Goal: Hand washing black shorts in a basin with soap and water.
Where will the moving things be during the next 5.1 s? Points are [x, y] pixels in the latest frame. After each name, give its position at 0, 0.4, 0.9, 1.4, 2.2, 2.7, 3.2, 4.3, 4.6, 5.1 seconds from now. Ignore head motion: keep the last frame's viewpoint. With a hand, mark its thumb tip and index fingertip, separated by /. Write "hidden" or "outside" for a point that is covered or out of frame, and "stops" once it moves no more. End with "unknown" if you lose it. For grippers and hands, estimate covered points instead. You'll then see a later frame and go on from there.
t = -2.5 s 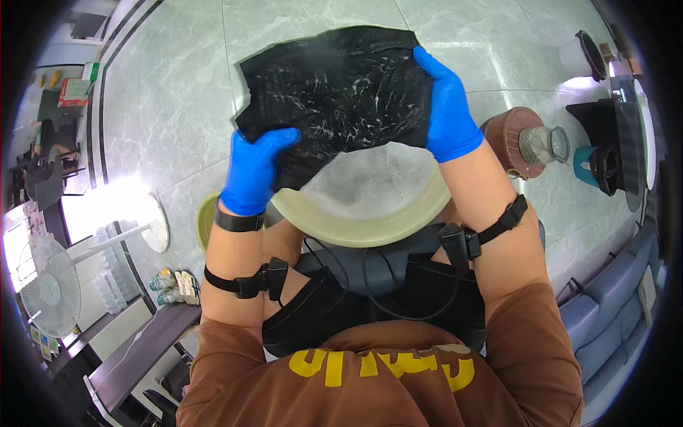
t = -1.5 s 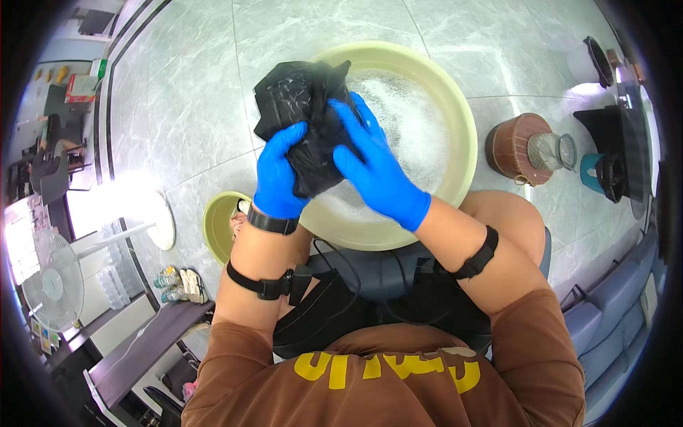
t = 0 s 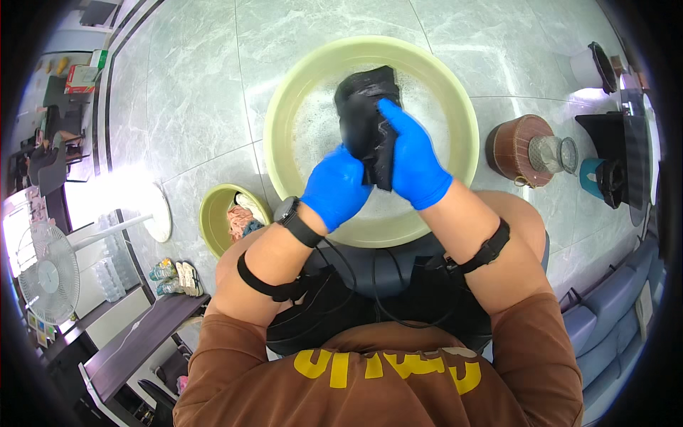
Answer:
black shorts: [368, 120] [333, 111] [338, 122] [338, 127] [351, 128] [322, 112] [327, 110] [357, 144] [338, 126] [328, 107]
left hand: [366, 174]/[371, 149] [307, 118]/[309, 92] [369, 144]/[363, 109] [312, 146]/[329, 105] [373, 158]/[370, 123] [317, 133]/[316, 100] [332, 133]/[336, 106] [360, 190]/[351, 145] [353, 163]/[336, 122] [316, 105]/[316, 98]
right hand: [383, 102]/[360, 98] [395, 80]/[360, 79] [383, 87]/[351, 79] [367, 99]/[345, 95] [370, 93]/[363, 100] [338, 121]/[358, 91] [333, 125]/[363, 109] [371, 98]/[373, 117] [376, 83]/[362, 98] [344, 125]/[360, 102]

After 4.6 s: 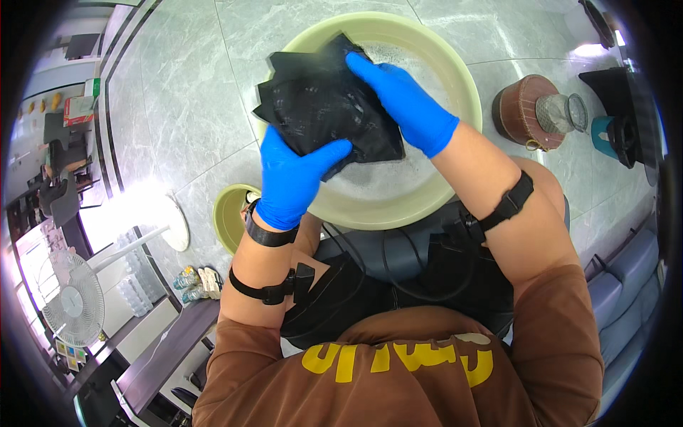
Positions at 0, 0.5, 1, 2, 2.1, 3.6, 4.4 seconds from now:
black shorts: [323, 109] [312, 91] [320, 92] [307, 99] [305, 96] [284, 99] [339, 109]
left hand: [343, 143]/[321, 104] [298, 91]/[300, 85] [319, 98]/[311, 85] [279, 111]/[282, 89] [260, 111]/[268, 90] [177, 137]/[215, 82] [344, 158]/[355, 130]
right hand: [355, 58]/[347, 77] [331, 107]/[345, 81] [339, 118]/[349, 88] [338, 85]/[335, 66] [350, 75]/[342, 64] [355, 34]/[320, 50] [381, 65]/[326, 88]

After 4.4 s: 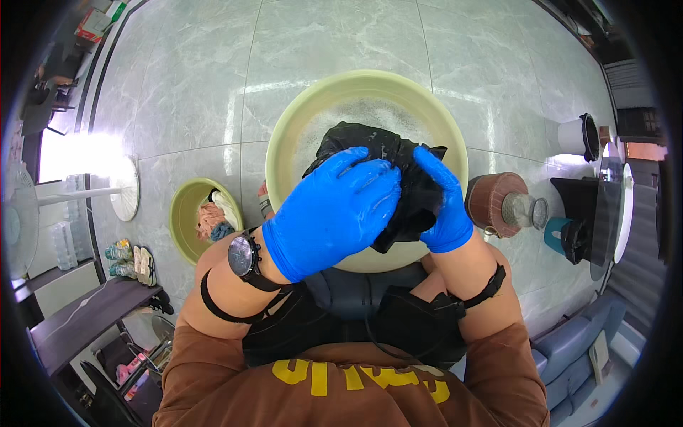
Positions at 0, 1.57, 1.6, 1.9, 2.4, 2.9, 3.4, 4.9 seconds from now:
black shorts: [390, 165] [315, 147] [319, 152] [344, 155] [364, 161] [348, 170] [358, 142] [375, 157]
left hand: [375, 206]/[395, 187] [224, 133]/[255, 105] [228, 134]/[258, 106] [282, 150]/[299, 121] [361, 180]/[358, 154] [335, 167]/[339, 143] [361, 160]/[360, 137] [312, 145]/[333, 110]
right hand: [439, 148]/[383, 142] [408, 126]/[365, 141] [409, 126]/[366, 139] [395, 144]/[389, 129] [399, 141]/[428, 132] [373, 156]/[411, 131] [362, 153]/[373, 139] [460, 115]/[425, 108]

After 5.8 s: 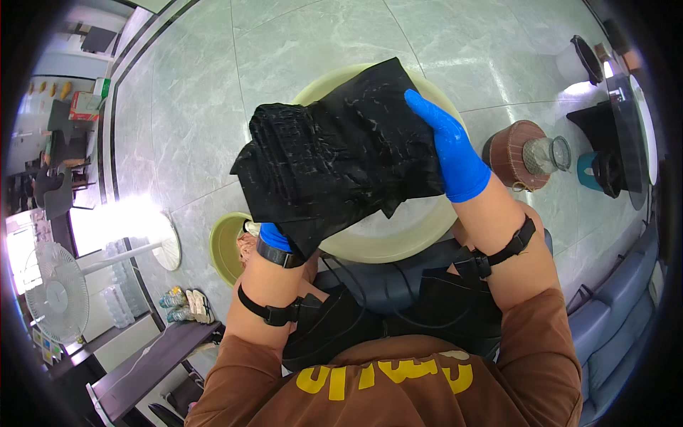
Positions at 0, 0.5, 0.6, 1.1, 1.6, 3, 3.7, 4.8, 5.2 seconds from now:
black shorts: [336, 155] [333, 149] [338, 150] [347, 151] [307, 150] [327, 152] [357, 165] [346, 156] [351, 152]
metal spoon: hidden hidden hidden hidden hidden [553, 162] [559, 122] [580, 160] [567, 172]
left hand: [357, 180]/[328, 125] [311, 138]/[301, 105] [336, 137]/[328, 101] [340, 136]/[338, 98] [294, 162]/[273, 130] [314, 156]/[296, 109] [360, 160]/[342, 105] [341, 154]/[309, 105] [352, 144]/[320, 96]
right hand: [410, 92]/[371, 88] [437, 90]/[390, 80] [427, 98]/[387, 84] [479, 83]/[450, 68] [581, 149]/[576, 150] [564, 167]/[565, 168] [598, 150]/[593, 140] [594, 170]/[594, 167] [580, 167]/[581, 171]

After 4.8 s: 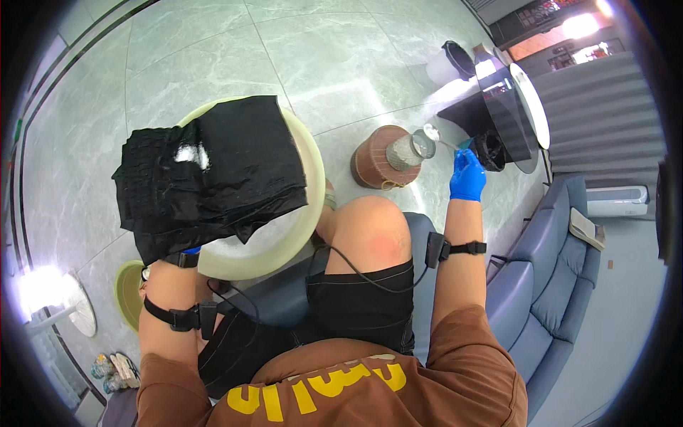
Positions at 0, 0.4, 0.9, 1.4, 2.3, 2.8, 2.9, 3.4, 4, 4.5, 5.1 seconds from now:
black shorts: [208, 176] [212, 172] [202, 179] [193, 184] [205, 168] [222, 160] [222, 154] [221, 162] [205, 171] [203, 171] [213, 159]
metal spoon: [443, 142] [436, 158] hidden hidden hidden hidden hidden hidden hidden hidden hidden
left hand: [205, 175]/[177, 137] [213, 166]/[186, 128] [212, 174]/[180, 139] [210, 176]/[175, 142] [157, 184]/[158, 162] [192, 171]/[188, 154] [180, 173]/[179, 160] [203, 186]/[199, 164] [210, 171]/[209, 162] [191, 165]/[199, 149] [161, 185]/[170, 161]
right hand: [459, 146]/[458, 144] [448, 150]/[450, 154] [264, 277]/[213, 262] [200, 328]/[161, 328] [258, 125]/[243, 115] [265, 129]/[256, 123] [273, 112]/[264, 109] [253, 130]/[249, 130] [218, 168]/[208, 165] [201, 185]/[199, 166] [275, 97]/[249, 105]

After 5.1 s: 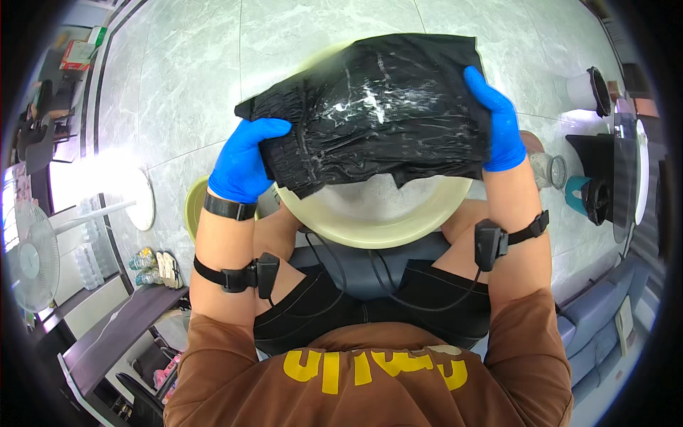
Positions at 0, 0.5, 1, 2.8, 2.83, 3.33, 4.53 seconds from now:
black shorts: [368, 112] [377, 117] [388, 123] [352, 119] [360, 120] [352, 119] [387, 113]
left hand: [287, 123]/[303, 95] [325, 118]/[335, 94] [378, 158]/[371, 107] [316, 110]/[339, 95] [331, 114]/[346, 96] [329, 106]/[343, 90] [304, 116]/[339, 97]
right hand: [467, 69]/[429, 63] [449, 81]/[409, 75] [431, 86]/[387, 80] [364, 124]/[347, 97] [381, 103]/[354, 88] [381, 107]/[352, 90] [501, 71]/[453, 51]

